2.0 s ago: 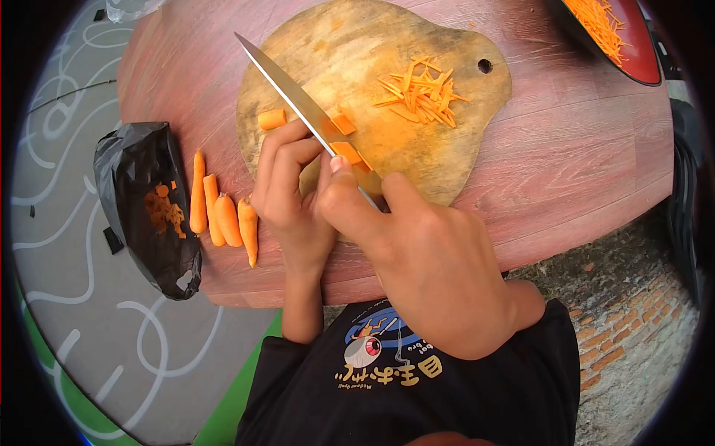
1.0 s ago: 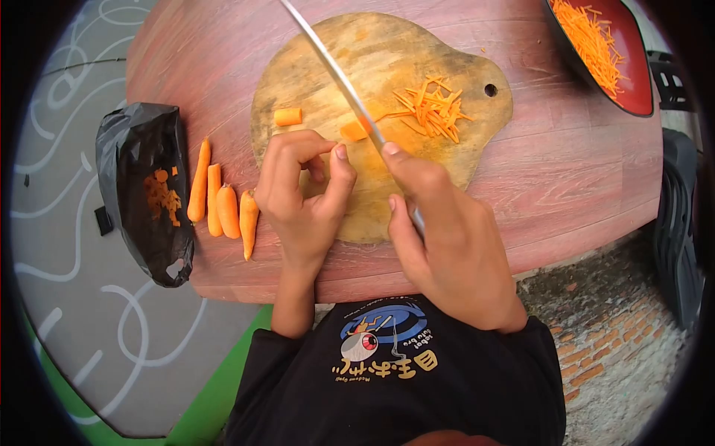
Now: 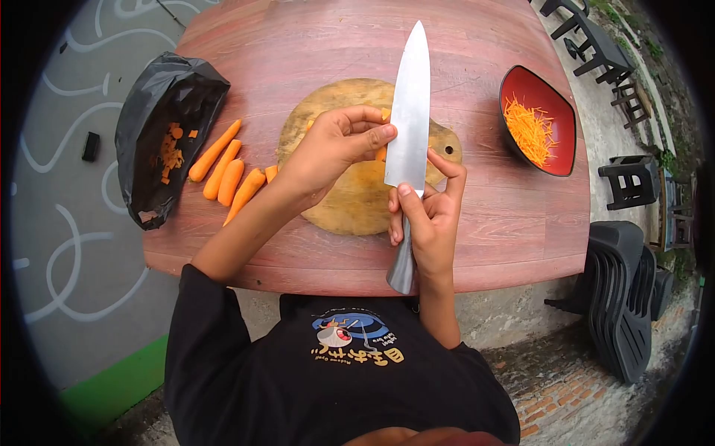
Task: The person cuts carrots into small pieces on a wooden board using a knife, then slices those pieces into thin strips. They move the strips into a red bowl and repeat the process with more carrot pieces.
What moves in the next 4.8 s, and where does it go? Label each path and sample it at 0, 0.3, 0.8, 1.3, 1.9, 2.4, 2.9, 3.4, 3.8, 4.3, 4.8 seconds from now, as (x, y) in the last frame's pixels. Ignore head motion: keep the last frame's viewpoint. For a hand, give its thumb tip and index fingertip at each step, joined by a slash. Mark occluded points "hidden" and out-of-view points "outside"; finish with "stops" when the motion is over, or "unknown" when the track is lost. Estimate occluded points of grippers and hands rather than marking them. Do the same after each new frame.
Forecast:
steel chef's knife: (408, 154) (439, 161) (435, 167) (438, 167) (357, 158) (374, 226) (373, 224) (366, 224) (360, 222) (366, 235) (358, 245)
rectangular carrot slice: hidden hidden hidden hidden (371, 167) (384, 226) (382, 223) (388, 223) (376, 215) hidden hidden
small carrot offcut: (385, 115) (379, 93) (370, 124) (368, 127) (368, 127) (368, 127) (366, 135) hidden hidden hidden hidden
left hand: (390, 129)/(397, 126) (376, 100)/(378, 100) (366, 119)/(371, 116) (333, 79)/(329, 85) unknown
right hand: (401, 185)/(425, 154) (429, 185)/(455, 162) (430, 190)/(452, 165) (433, 189)/(454, 166) (396, 218)/(369, 187) (412, 258)/(389, 245) (410, 257)/(391, 246) (408, 257)/(387, 243) (401, 251)/(378, 240) (397, 259)/(378, 247) (393, 269)/(372, 258)

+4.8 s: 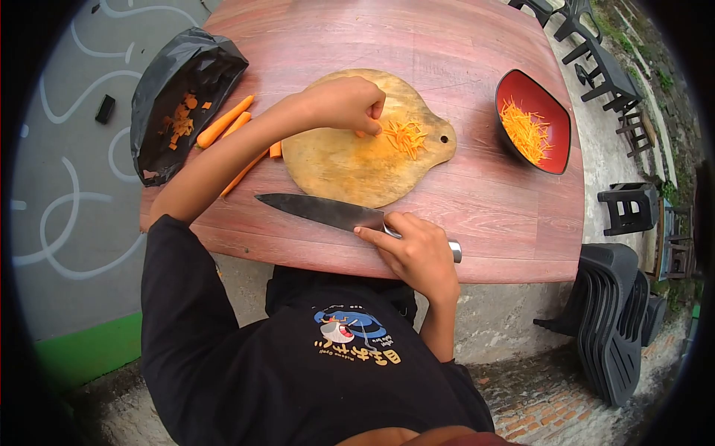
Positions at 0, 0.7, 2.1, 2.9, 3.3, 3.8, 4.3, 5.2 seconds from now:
steel chef's knife: (349, 216) (352, 216) (384, 225) (386, 224) (386, 227) (384, 220) (373, 217) (357, 212)
thick carrot chunk: (362, 133) (357, 130) (357, 155) (364, 153) (364, 153) (365, 154) (364, 152) (357, 152)
left hand: (373, 131)/(366, 119) (354, 68)/(360, 60) (351, 155)/(345, 147) (361, 156)/(356, 150) stops
right hand: (380, 245)/(361, 230) (383, 244)/(363, 228) (392, 253)/(400, 218) (392, 252)/(401, 215) (391, 256)/(398, 221) (384, 246)/(394, 212) (372, 240)/(386, 209) (353, 230)/(369, 200)

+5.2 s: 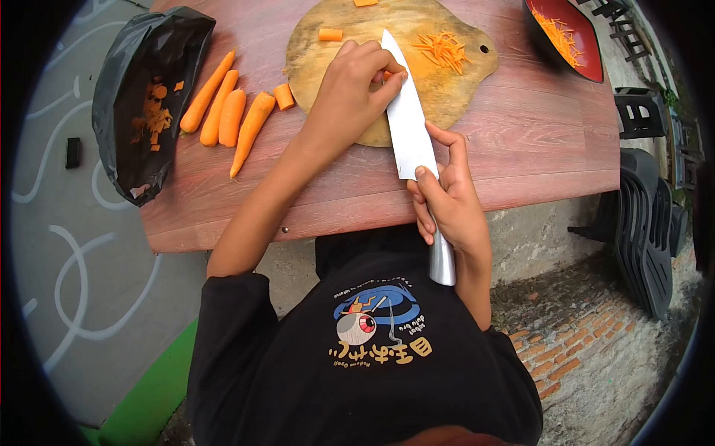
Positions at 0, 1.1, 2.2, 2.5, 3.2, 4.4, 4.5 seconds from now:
steel chef's knife: (413, 147) (442, 68) (420, 93) (412, 106) (404, 106) (436, 150) (434, 150)
thick carrot chunk: (391, 76) (370, 87) (370, 87) hidden hidden (390, 77) (391, 78)
thin carrot slice: hidden (380, 29) outside outside hidden hidden hidden
left hand: (400, 80)/(390, 76) (356, 38)/(352, 19) outside outside (153, 114)/(153, 104) (381, 91)/(373, 87) (383, 92)/(374, 88)
right hand: (416, 171)/(422, 129) (480, 125)/(447, 86) (466, 138)/(433, 106) (460, 145)/(430, 114) (457, 143)/(428, 114) (457, 173)/(449, 140) (455, 175)/(447, 141)

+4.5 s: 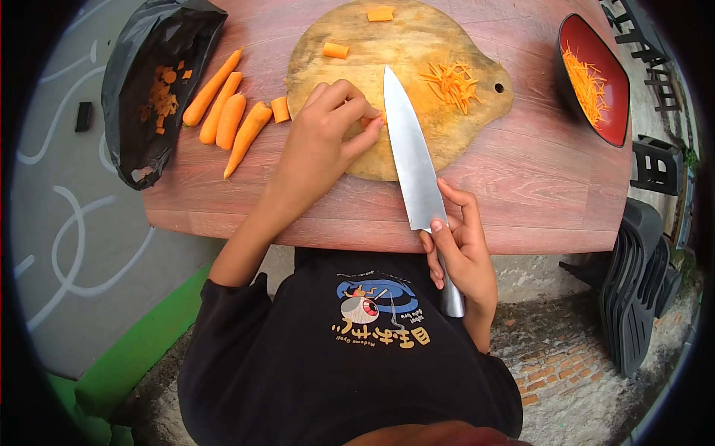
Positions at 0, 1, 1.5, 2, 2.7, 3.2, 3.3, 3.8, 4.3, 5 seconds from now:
steel chef's knife: (420, 190) (415, 194) (411, 198) (404, 189) (400, 194) (397, 200) (397, 201) (386, 196) (443, 158) (429, 133)
thick carrot chunk: (382, 118) (381, 118) (380, 120) (372, 122) (373, 123) (372, 121) (372, 122) (375, 129) (354, 137) (357, 132)
left hand: (377, 125)/(368, 119) (378, 127)/(370, 121) (380, 125)/(367, 119) (361, 124)/(357, 113) (365, 126)/(352, 121) (363, 125)/(354, 121) (364, 126)/(354, 122) (367, 133)/(357, 127) (343, 133)/(335, 130) (350, 115)/(366, 100)
right hand: (433, 220)/(435, 182) (422, 229)/(429, 190) (417, 229)/(424, 192) (412, 216)/(418, 180) (405, 223)/(414, 185) unknown

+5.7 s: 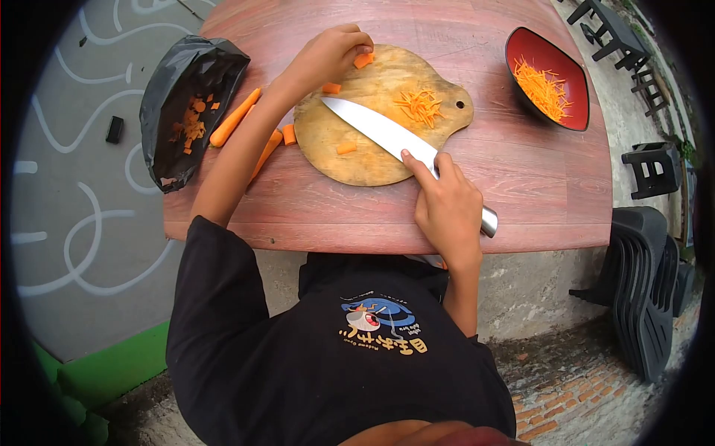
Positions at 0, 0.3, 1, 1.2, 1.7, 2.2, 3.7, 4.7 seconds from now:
steel chef's knife: (402, 143) (407, 152) (396, 195) (398, 191) (399, 194) (397, 188) (395, 192) (392, 192)
thick carrot chunk: (346, 147) (346, 147) (361, 144) (357, 145) (364, 145) (359, 125) stops
left hand: (370, 51)/(368, 49) (328, 86)/(330, 78) (350, 147)/(346, 141) (357, 149)/(350, 145) (358, 151)/(352, 147) unknown
right hand: (428, 188)/(409, 154) (440, 200)/(418, 168) (405, 232)/(412, 188) (404, 225)/(413, 186) (404, 223)/(413, 191) (401, 216)/(409, 185) (401, 224)/(410, 190) (395, 226)/(407, 190)

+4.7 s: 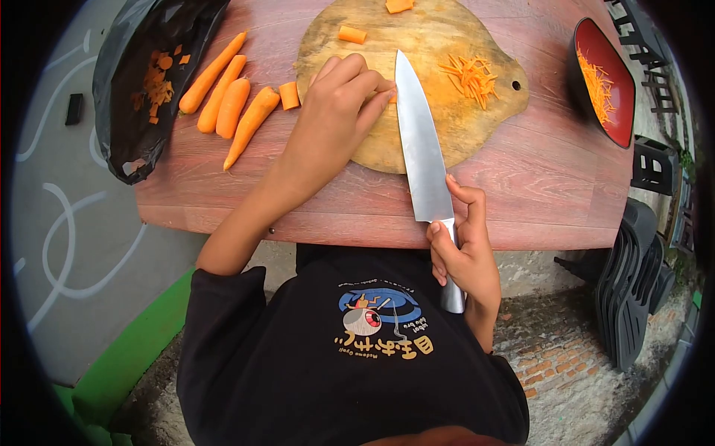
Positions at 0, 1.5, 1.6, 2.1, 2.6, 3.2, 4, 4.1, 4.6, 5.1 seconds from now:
steel chef's knife: (427, 181) (426, 184) (426, 184) (417, 181) (401, 168) (442, 167) (464, 153) (468, 151) (433, 209) (435, 202)
thick carrot chunk: (392, 96) (388, 93) (388, 93) (386, 92) (377, 76) (397, 120) stops
thin carrot slice: hidden hidden hidden hidden hidden hidden (386, 94) (380, 95) (415, 23) (404, 1)
left hand: (388, 97)/(384, 88) (385, 97)/(378, 93) (386, 98)/(379, 94) (384, 95)/(377, 92) (380, 97)/(375, 91) (320, 63)/(316, 55) (367, 89)/(369, 59) (386, 101)/(391, 61) (424, 39)/(420, 28) (409, 4)/outside
right hand: (429, 225)/(444, 179) (428, 230)/(442, 186) (428, 230)/(444, 186) (417, 221)/(433, 180) (396, 202)/(419, 164) (457, 226)/(450, 174) (496, 214)/(454, 178) (500, 211)/(460, 175) (483, 244)/(453, 228) (482, 237)/(455, 218)

